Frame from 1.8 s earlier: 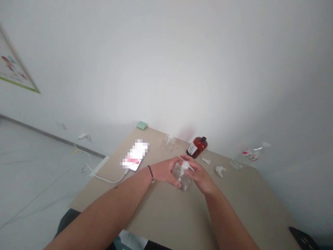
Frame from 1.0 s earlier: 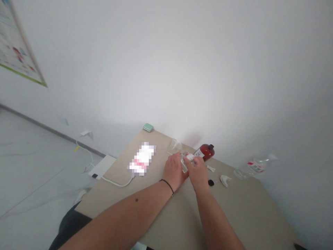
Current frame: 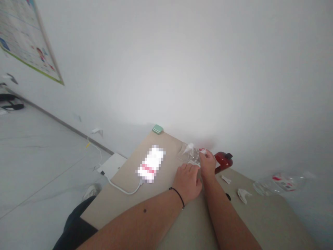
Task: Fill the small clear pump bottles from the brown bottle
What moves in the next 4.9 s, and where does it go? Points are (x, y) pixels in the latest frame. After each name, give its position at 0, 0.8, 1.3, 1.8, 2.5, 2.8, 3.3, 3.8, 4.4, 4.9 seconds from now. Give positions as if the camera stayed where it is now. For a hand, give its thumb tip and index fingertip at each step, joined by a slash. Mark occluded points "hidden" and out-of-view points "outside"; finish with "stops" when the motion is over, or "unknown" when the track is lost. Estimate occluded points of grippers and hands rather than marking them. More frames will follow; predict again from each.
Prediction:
small clear pump bottle: (186, 152) (186, 152) (187, 146) (205, 183) (199, 186) stops
white pump head: (189, 148) (192, 143) (194, 140) (211, 177) (206, 181) (205, 182) (205, 183) (204, 182) stops
left hand: (198, 180)/(200, 170) (188, 173)/(193, 169) (185, 166)/(189, 163) (208, 199)/(204, 174) (201, 202)/(201, 178) (199, 202)/(202, 177) (199, 202)/(201, 174) (198, 200)/(207, 176) stops
right hand: (201, 152)/(199, 150) (199, 150)/(189, 144) (195, 144)/(191, 139) (209, 179)/(209, 176) (206, 183)/(206, 182) (208, 187)/(206, 178) (211, 187)/(206, 178) (208, 187)/(205, 180) (209, 189)/(209, 179) (206, 185)/(202, 177)

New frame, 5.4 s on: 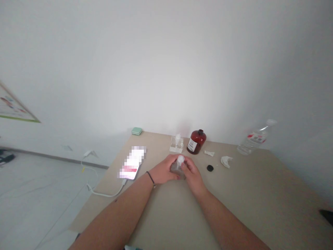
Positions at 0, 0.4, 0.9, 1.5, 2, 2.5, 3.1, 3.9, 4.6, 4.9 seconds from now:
white pump head: (181, 160) (181, 160) (181, 159) (181, 159) (181, 159) (181, 160) (182, 159) (188, 158) (195, 158) (210, 152)
right hand: (181, 162)/(178, 159) (181, 162)/(178, 158) (182, 165)/(178, 159) (182, 166)/(178, 158) (179, 163)/(178, 158) (185, 160)/(180, 158) (181, 162)/(179, 156) (187, 160)/(188, 154) (194, 159)/(194, 155) (209, 154)/(210, 149)

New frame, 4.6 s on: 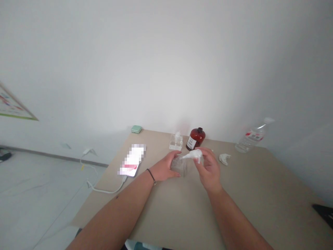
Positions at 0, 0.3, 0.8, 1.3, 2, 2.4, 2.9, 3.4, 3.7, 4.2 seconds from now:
small clear pump bottle: (179, 165) (179, 164) (179, 165) (179, 165) (178, 162) (177, 158) (175, 155) stops
white pump head: (196, 155) (210, 148) (205, 153) stops
brown bottle with white label: (196, 139) (196, 139) (196, 139) (196, 139) (196, 139) (202, 139) (193, 178) (191, 180) stops
crumpled white tissue: (224, 159) (224, 159) (224, 159) (224, 159) (224, 159) (224, 159) (224, 159) (224, 160) (220, 156) (196, 163)
left hand: (180, 177)/(181, 151) (180, 177)/(181, 151) (179, 178)/(180, 153) (180, 178)/(181, 153) (180, 175)/(178, 148) (179, 170)/(174, 145) (194, 205)/(193, 160) (191, 203)/(194, 167) (192, 203)/(195, 168) (191, 200)/(193, 168)
right hand: (194, 157)/(194, 152) (209, 151)/(209, 146) (206, 153)/(206, 152) (206, 154)/(205, 153) (192, 137)/(205, 124) (200, 139)/(217, 117) (188, 189)/(201, 166) (225, 159)/(221, 155) (216, 158)/(213, 153) (200, 162)/(187, 157)

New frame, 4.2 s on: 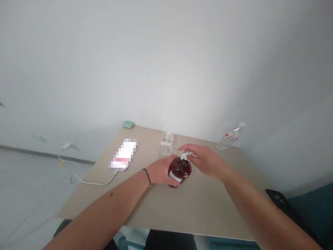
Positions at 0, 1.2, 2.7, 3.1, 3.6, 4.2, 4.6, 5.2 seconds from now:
small clear pump bottle: (166, 150) (166, 150) (166, 150) (166, 150) (166, 150) (166, 150) (167, 155) (170, 159)
brown bottle with white label: (179, 172) (177, 171) (179, 171) (180, 171) (180, 170) (180, 173) (192, 167) (191, 161)
crumpled white tissue: (186, 155) (177, 166) (213, 167) (216, 169) (216, 169) (216, 169) (216, 169) hidden
left hand: (179, 188)/(182, 161) (178, 184)/(180, 162) (178, 190)/(182, 159) (169, 157)/(170, 151) (179, 177)/(177, 160) (167, 156)/(161, 143) (169, 162)/(165, 144) (172, 171)/(172, 148)
right hand: (189, 155)/(178, 151) (181, 177)/(171, 179) (213, 166)/(214, 159) (199, 167)/(197, 160) (188, 163)/(184, 162) (178, 180)/(183, 160) (189, 172)/(193, 153) (188, 169)/(189, 150)

